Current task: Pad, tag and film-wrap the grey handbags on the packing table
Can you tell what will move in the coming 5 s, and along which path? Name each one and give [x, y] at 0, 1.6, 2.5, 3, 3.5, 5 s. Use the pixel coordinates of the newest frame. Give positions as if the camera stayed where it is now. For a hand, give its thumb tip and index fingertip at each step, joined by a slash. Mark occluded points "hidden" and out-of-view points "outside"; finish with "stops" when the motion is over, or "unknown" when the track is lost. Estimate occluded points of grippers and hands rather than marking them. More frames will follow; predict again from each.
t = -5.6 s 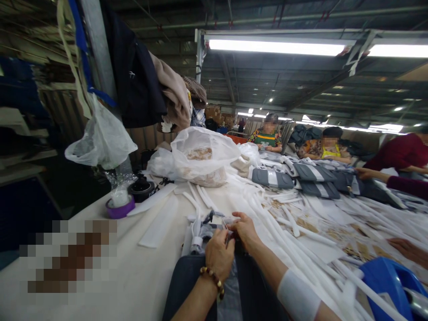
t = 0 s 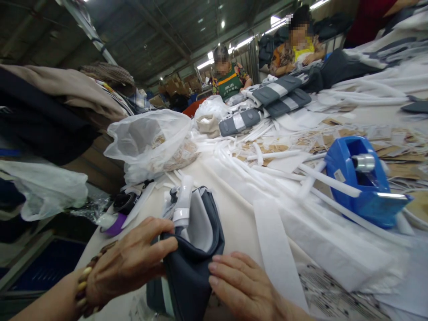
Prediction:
grey handbag with film band: [187, 254] [119, 245] [115, 238] [118, 234] [143, 253] [185, 249]
right hand: [225, 292]/[213, 284] [137, 269]/[126, 267] [113, 264]/[123, 269] [113, 262]/[129, 265] [187, 243]/[179, 241] [209, 247]/[199, 239]

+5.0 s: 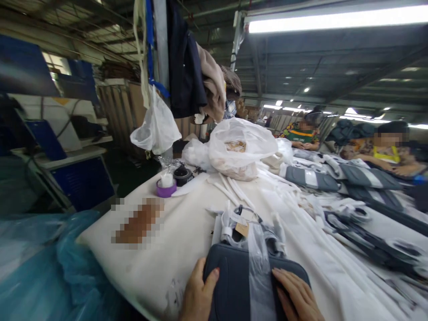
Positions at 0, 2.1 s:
grey handbag with film band: [251, 272] [291, 262]
left hand: [213, 269]/[216, 262] outside
right hand: [281, 293]/[272, 275] outside/[318, 305]

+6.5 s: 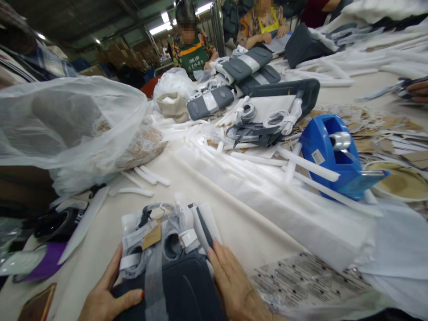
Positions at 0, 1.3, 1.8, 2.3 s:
grey handbag with film band: [167, 272] [182, 256] [129, 237] hidden
left hand: [140, 277]/[118, 248] [218, 267]/[221, 252] unknown

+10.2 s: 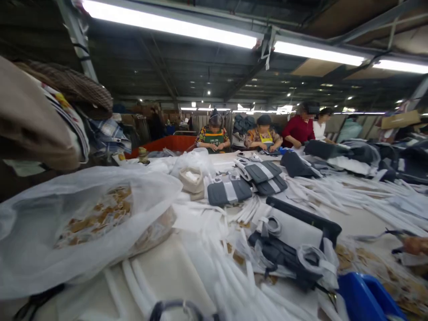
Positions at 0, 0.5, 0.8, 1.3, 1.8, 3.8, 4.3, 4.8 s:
grey handbag with coiled straps: [296, 243] [296, 243] [296, 243] [296, 243] [291, 245] outside outside outside

